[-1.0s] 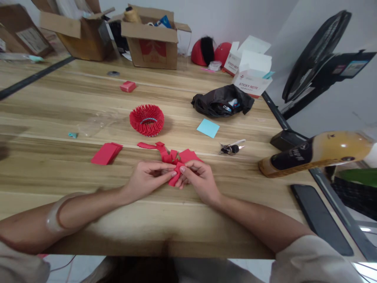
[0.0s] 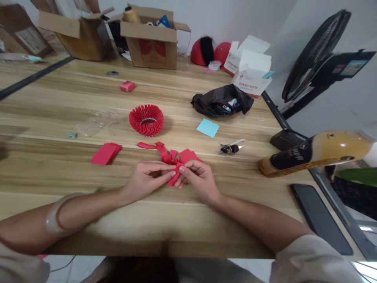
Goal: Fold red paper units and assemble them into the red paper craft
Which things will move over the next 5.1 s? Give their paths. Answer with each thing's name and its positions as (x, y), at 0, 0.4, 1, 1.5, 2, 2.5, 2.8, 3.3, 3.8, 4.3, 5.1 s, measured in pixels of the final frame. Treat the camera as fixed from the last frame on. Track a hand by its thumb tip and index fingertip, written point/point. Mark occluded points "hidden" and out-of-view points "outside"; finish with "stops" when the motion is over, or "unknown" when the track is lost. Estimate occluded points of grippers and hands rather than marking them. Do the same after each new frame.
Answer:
red folding paper piece: (176, 175) (175, 174) (174, 174) (174, 172) (171, 168) (171, 173) (173, 177) (174, 173) stops
left hand: (174, 174)/(178, 170) (173, 173)/(178, 169) (172, 172)/(177, 169) (171, 170)/(174, 168) (169, 169)/(172, 160) (169, 171)/(169, 174) (173, 173)/(172, 176) (174, 176)/(175, 175) (173, 174)/(177, 175) (173, 175)/(179, 175) (173, 172)/(175, 175)
right hand: (179, 167)/(181, 174) (180, 167)/(181, 173) (178, 168)/(179, 177) (172, 176)/(175, 182) (180, 169)/(181, 173) (178, 180)/(174, 181) (174, 180)/(173, 174) (178, 175)/(179, 173) (178, 175)/(179, 175) (178, 176)/(181, 176) (179, 173)/(178, 176)

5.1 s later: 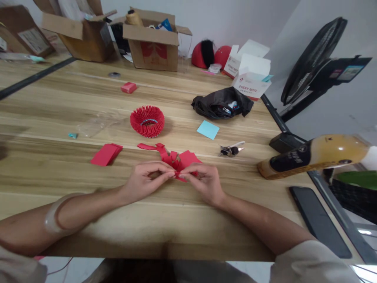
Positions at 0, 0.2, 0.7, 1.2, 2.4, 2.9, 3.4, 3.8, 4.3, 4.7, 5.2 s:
red folding paper piece: (177, 175) (174, 170) (167, 166) hidden hidden hidden hidden hidden hidden hidden hidden
red folding paper piece: hidden (185, 173) (183, 177) (176, 172) (176, 178) (176, 176) (175, 176) (175, 175) (175, 175) (174, 175) (177, 172)
left hand: (173, 174)/(175, 176) (169, 170)/(171, 173) (166, 163)/(170, 160) (171, 173)/(171, 172) (175, 176)/(175, 169) (175, 176)/(177, 172) (174, 174)/(176, 171) stops
right hand: (180, 174)/(178, 177) (178, 177)/(177, 171) (185, 171)/(180, 170) (183, 174)/(186, 173) (176, 178)/(179, 178) (180, 170)/(178, 176) stops

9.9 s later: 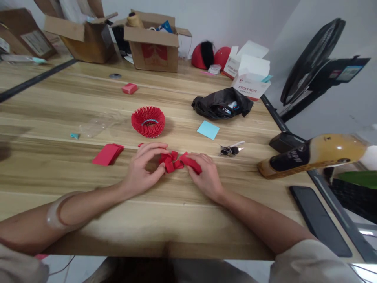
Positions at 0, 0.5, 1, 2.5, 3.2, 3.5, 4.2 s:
red folding paper piece: (190, 162) (187, 160) (179, 170) (181, 173) (176, 176) stops
left hand: (165, 162)/(169, 154) (171, 169)/(175, 161) (172, 174)/(176, 172) (176, 176)/(179, 176) (174, 175)/(176, 173) (173, 172)/(176, 170) (173, 172)/(175, 166)
right hand: (189, 166)/(183, 158) (193, 165)/(189, 165) (184, 173)/(183, 173) (176, 180)/(180, 175) (175, 182)/(180, 177) (179, 174)/(179, 176) (181, 170)/(180, 175)

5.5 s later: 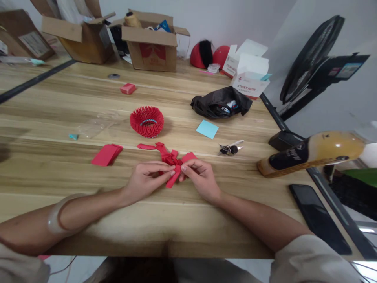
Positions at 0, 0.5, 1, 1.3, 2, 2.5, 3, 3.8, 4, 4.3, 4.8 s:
right hand: (182, 166)/(181, 172) (178, 170)/(180, 176) (181, 167)/(183, 175) (177, 171)/(181, 178) (173, 178)/(175, 184) (181, 171)/(181, 175) (178, 178)/(174, 179) (178, 174)/(179, 173) stops

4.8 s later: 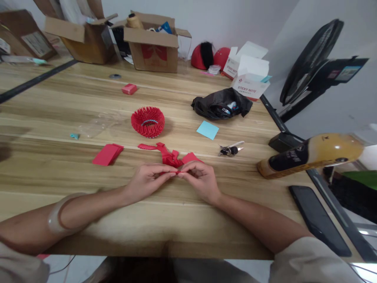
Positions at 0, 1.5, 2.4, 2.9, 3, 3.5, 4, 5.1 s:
red folding paper piece: (177, 171) (177, 171) (167, 171) hidden hidden hidden hidden hidden
red folding paper piece: hidden (191, 159) (188, 160) (189, 164) (189, 164) (188, 165) (188, 164) (182, 168)
left hand: (172, 175)/(179, 172) (172, 172)/(174, 171) (172, 174)/(176, 169) (174, 181)/(178, 177) (175, 184)/(181, 178) (176, 180)/(179, 175) (174, 176)/(175, 174) (174, 176)/(175, 174)
right hand: (179, 174)/(181, 175) (181, 174)/(179, 176) (195, 160)/(188, 160) (190, 163)/(187, 166) (191, 162)/(187, 164) (190, 163)/(184, 164) (191, 163)/(183, 163) (187, 165)/(182, 166)

